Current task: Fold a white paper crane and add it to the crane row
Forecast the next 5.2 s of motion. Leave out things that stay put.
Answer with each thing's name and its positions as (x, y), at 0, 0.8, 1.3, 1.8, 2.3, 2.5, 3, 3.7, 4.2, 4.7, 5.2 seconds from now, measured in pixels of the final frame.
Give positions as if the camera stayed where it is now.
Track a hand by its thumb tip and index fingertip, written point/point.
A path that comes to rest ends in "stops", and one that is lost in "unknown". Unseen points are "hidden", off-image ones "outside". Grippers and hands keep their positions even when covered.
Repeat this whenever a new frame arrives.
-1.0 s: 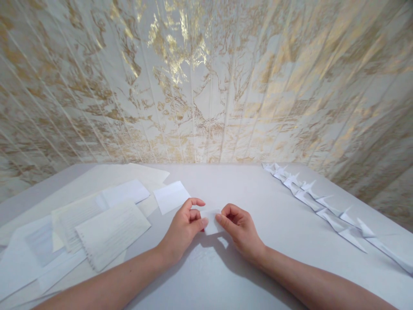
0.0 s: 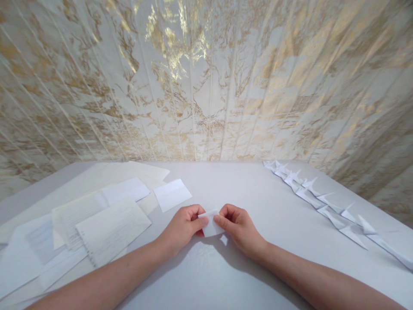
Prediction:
small white origami paper: (212, 224) (213, 219) (209, 216) (205, 211) (210, 216) (210, 217) (211, 221) (210, 235) (212, 218) (211, 217) (212, 222)
left hand: (213, 220)/(207, 225) (212, 213)/(212, 223) (206, 219)/(204, 204) (201, 208)/(193, 191) (203, 213)/(198, 198) (203, 213)/(198, 199) (204, 216)/(200, 201) (202, 222)/(212, 205) (194, 221)/(207, 229) (203, 233)/(204, 234) (203, 225)/(197, 239)
right hand: (214, 216)/(222, 223) (223, 216)/(218, 217) (224, 221)/(215, 231) (220, 231)/(214, 235) (218, 223)/(218, 211) (219, 223)/(219, 209) (219, 222)/(218, 209) (216, 233)/(211, 229) (235, 219)/(219, 214) (230, 221)/(223, 225) (220, 219)/(220, 220)

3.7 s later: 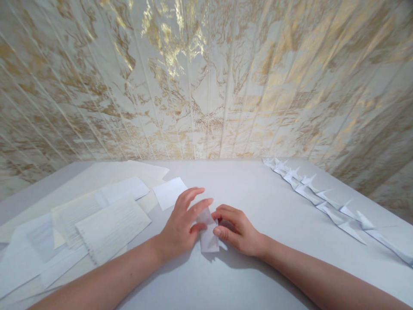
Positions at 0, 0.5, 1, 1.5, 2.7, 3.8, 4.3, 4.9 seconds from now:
small white origami paper: (209, 232) (211, 216) (210, 214) (211, 219) (216, 224) (212, 220) stops
left hand: (201, 219)/(210, 203) (194, 219)/(206, 226) (202, 230)/(203, 231) (202, 222)/(197, 237) (225, 269)/(214, 224) (224, 269)/(215, 224) (225, 267)/(217, 221) (200, 221)/(202, 211)
right hand: (215, 230)/(210, 226) (234, 216)/(218, 211) (229, 218)/(222, 222) (220, 216)/(220, 217) (218, 218)/(215, 218) (219, 216)/(214, 215) (219, 213)/(214, 215) (220, 216)/(216, 211)

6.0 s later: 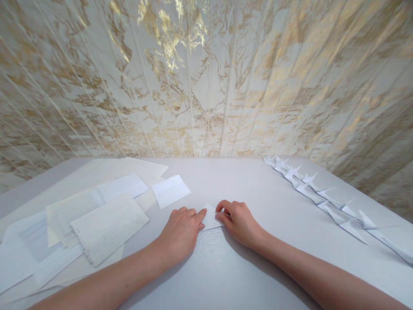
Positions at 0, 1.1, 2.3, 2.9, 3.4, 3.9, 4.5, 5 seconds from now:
small white origami paper: (210, 219) (215, 218) (210, 220) (211, 219) (218, 231) (213, 245) (210, 232) (211, 220)
left hand: (202, 222)/(207, 217) (206, 223)/(207, 219) (189, 228)/(209, 214) (191, 236)/(200, 210) (213, 250)/(212, 238) (198, 237)/(227, 217) (198, 226)/(199, 234) (201, 226)/(200, 234)
right hand: (218, 213)/(216, 214) (235, 217)/(230, 209) (219, 254)/(227, 236) (227, 226)/(225, 213) (233, 221)/(220, 211) (234, 225)/(222, 216) (234, 234)/(226, 239) (223, 227)/(225, 235)

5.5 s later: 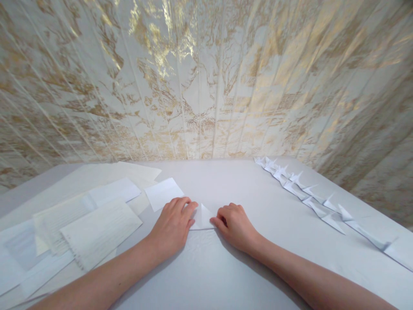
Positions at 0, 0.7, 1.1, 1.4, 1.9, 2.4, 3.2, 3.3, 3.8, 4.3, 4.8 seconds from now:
left hand: (190, 218)/(197, 208) (209, 253)/(209, 221) (213, 260)/(210, 222) (215, 262)/(210, 221) (215, 261)/(210, 221) (214, 260)/(210, 223) (203, 271)/(209, 227) (199, 271)/(204, 227) (184, 257)/(178, 245) (186, 228)/(186, 226) (190, 223)/(198, 219)
right hand: (214, 217)/(219, 227) (215, 215)/(219, 223) (215, 214)/(218, 223) (215, 213)/(219, 223) (216, 214)/(219, 224) (226, 220)/(223, 214) (226, 235)/(210, 224) (226, 236)/(210, 227) (226, 235)/(210, 228) (220, 230)/(213, 215) (229, 221)/(218, 230)

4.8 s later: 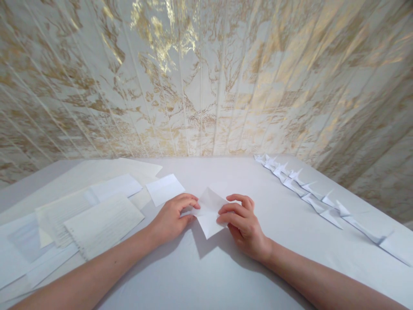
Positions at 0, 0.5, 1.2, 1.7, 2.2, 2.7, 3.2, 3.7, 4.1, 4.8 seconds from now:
small white origami paper: (210, 212) (207, 219) (205, 214) (205, 212) (201, 210) (206, 214) (209, 215) (206, 212) (203, 197) (204, 199)
left hand: (192, 217)/(200, 213) (197, 216)/(202, 202) (203, 217)/(193, 212) (205, 214)/(193, 195) (194, 207)/(190, 187) (200, 211)/(200, 201) (203, 219)/(204, 198) (193, 213)/(200, 204) (194, 198)/(200, 187) (193, 196)/(195, 202)
right hand: (230, 216)/(219, 224) (228, 220)/(216, 226) (216, 216)/(220, 210) (219, 221)/(216, 197) (217, 221)/(211, 206) (219, 214)/(215, 210) (216, 216)/(213, 209) (222, 218)/(214, 208) (213, 200)/(207, 191) (217, 196)/(214, 198)

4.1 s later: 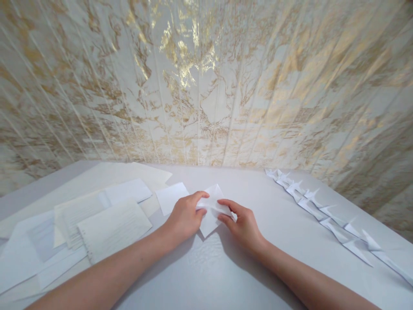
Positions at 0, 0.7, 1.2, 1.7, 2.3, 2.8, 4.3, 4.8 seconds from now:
small white origami paper: (212, 209) (214, 212) (215, 217) (218, 231) (222, 214) (223, 212) (217, 210) (219, 207)
left hand: (203, 210)/(210, 198) (203, 208)/(204, 214) (206, 208)/(208, 215) (214, 214)/(214, 220) (215, 222)/(221, 216) (212, 212)/(214, 214) (213, 214)/(212, 214) (216, 213)/(212, 213)
right hand: (222, 214)/(217, 203) (227, 210)/(224, 211) (221, 212)/(222, 218) (214, 221)/(214, 225) (223, 209)/(225, 210) (227, 207)/(228, 210) (220, 212)/(218, 216) (221, 206)/(225, 212)

